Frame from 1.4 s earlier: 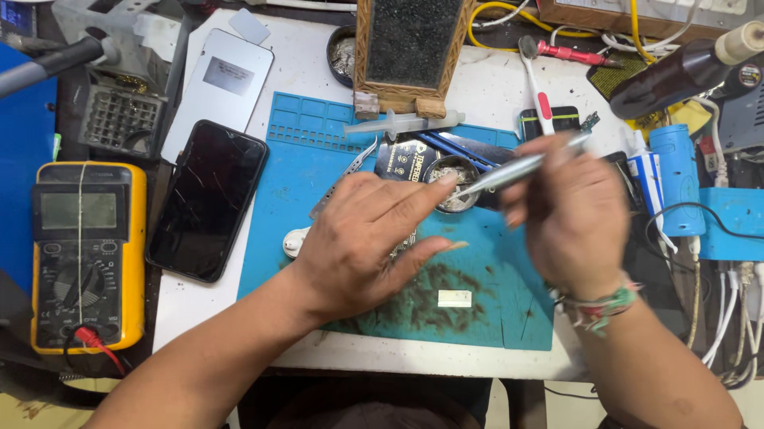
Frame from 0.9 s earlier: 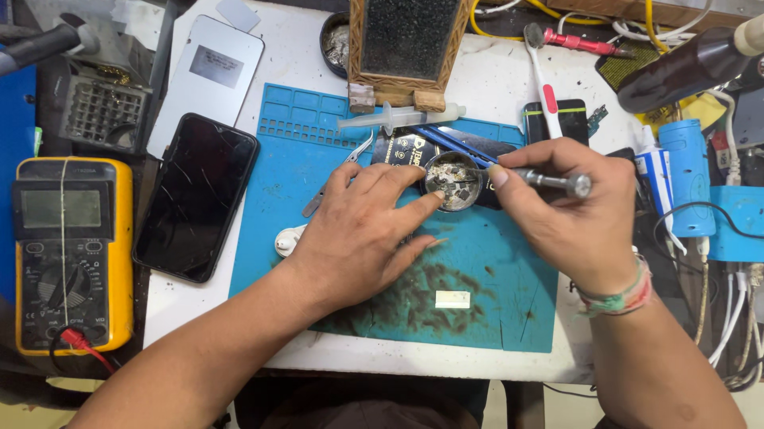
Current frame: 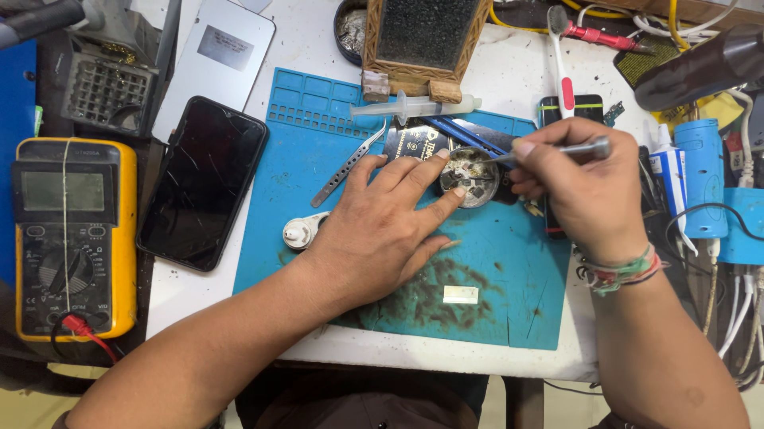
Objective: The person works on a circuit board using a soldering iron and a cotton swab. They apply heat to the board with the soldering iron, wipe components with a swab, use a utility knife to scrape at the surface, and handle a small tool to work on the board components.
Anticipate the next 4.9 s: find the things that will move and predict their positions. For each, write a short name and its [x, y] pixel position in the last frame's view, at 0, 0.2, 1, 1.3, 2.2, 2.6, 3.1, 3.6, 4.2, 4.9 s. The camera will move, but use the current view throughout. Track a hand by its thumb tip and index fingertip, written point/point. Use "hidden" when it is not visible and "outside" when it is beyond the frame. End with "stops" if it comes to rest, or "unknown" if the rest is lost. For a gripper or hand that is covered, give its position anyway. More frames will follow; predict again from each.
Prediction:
silver precision screwdriver: [552, 153] [569, 152] [492, 217] [489, 221] [479, 233] [476, 244] [476, 244] [472, 235] [466, 239] [462, 242]
left hand: [447, 248]/[457, 193] [447, 250]/[458, 193] [387, 276]/[394, 206] [378, 278]/[383, 221] [381, 276]/[386, 213] [379, 276]/[387, 214] [380, 277]/[387, 215] [378, 278]/[389, 220] stops
right hand: [528, 146]/[521, 150] [557, 137]/[549, 144] [471, 227]/[464, 213] [487, 243]/[468, 217] [462, 245]/[463, 225] [465, 263]/[466, 240] [455, 258]/[462, 241] [451, 249]/[460, 224] [442, 251]/[451, 229] [443, 255]/[451, 237]

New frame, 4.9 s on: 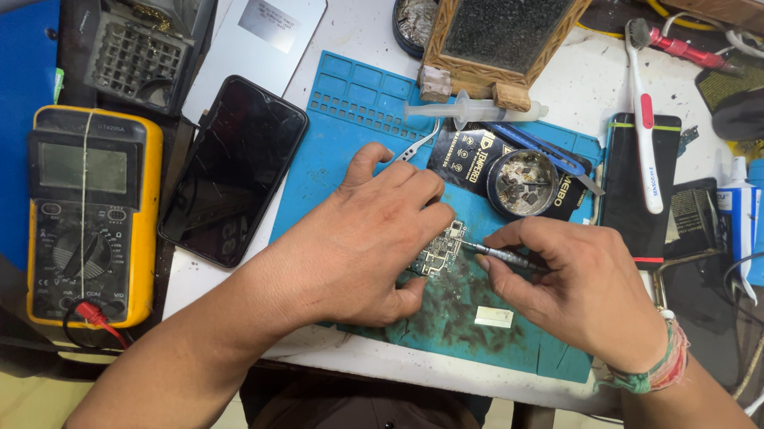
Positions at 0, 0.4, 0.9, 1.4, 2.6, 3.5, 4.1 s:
right hand: [485, 267]/[495, 248] [487, 271]/[497, 251] [505, 270]/[505, 244] [500, 274]/[499, 252] [493, 276]/[501, 256] [488, 273]/[498, 256] [478, 276]/[491, 259]

